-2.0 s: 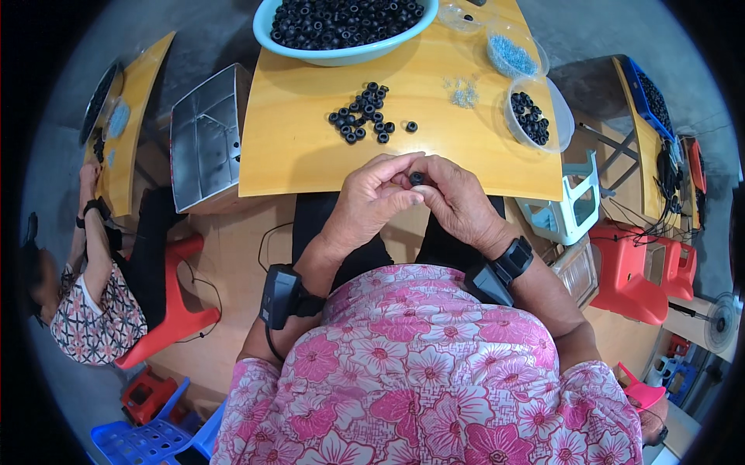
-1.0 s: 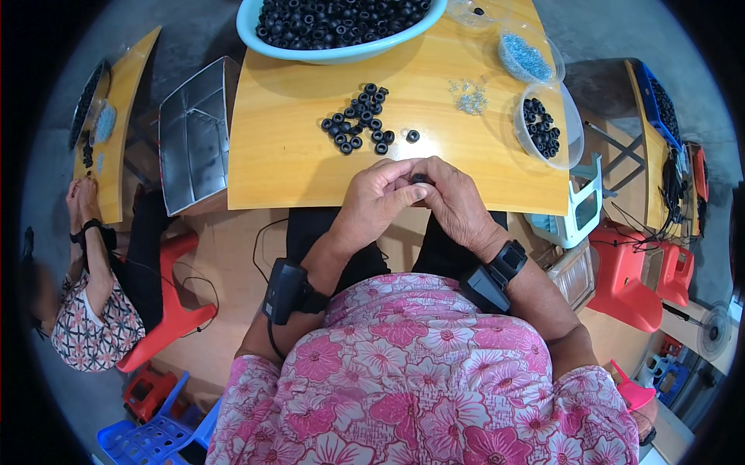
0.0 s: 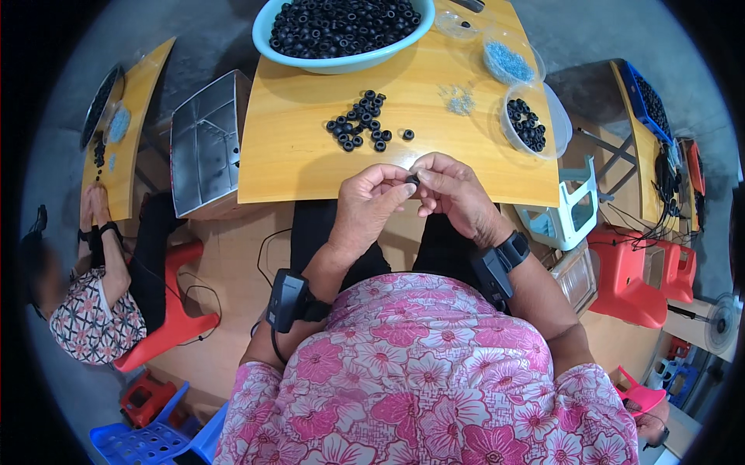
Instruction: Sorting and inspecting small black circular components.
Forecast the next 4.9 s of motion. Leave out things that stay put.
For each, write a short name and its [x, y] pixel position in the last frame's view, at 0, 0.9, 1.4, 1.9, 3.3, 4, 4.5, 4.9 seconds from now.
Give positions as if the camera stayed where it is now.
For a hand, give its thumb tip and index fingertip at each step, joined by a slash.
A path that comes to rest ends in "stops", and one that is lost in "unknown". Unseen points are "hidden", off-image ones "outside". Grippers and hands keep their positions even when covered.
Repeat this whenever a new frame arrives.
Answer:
right hand: [422, 171]/[414, 180] [417, 173]/[412, 173] [418, 172]/[411, 169] [417, 179]/[413, 169] [414, 179]/[405, 177] [414, 185]/[406, 174] [418, 183]/[407, 181] [418, 178]/[405, 189]

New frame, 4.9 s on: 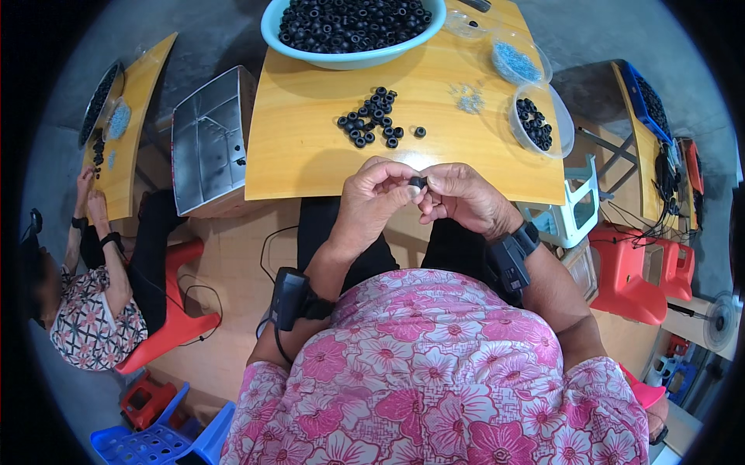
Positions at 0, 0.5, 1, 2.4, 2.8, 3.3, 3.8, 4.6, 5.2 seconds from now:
left hand: [416, 191]/[417, 177] [417, 181]/[422, 161] [421, 186]/[421, 160] [424, 189]/[424, 165] [421, 185]/[422, 165] [415, 181]/[416, 160] [414, 183]/[413, 172] stops
right hand: [432, 176]/[418, 186] [420, 177]/[415, 177] [417, 180]/[418, 166] [418, 184]/[417, 170] [417, 179]/[415, 167] [427, 162]/[419, 178] [427, 166]/[423, 185] [430, 170]/[422, 166] [432, 173]/[421, 168]

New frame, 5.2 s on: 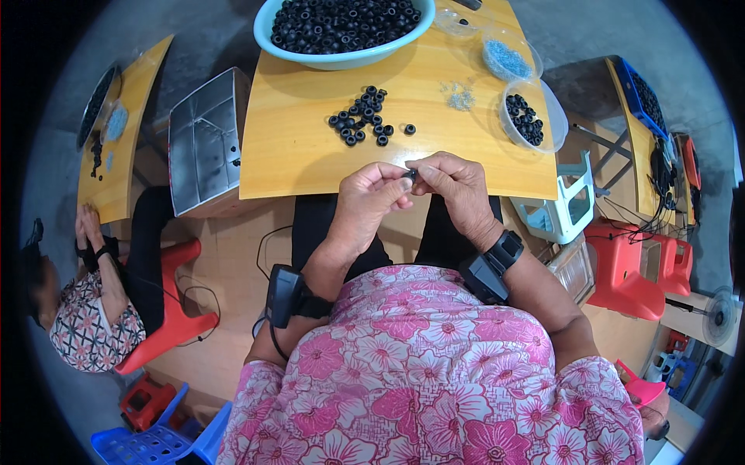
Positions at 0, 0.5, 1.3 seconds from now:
right hand: [422, 170]/[412, 166] [420, 168]/[411, 173] [418, 172]/[404, 187]

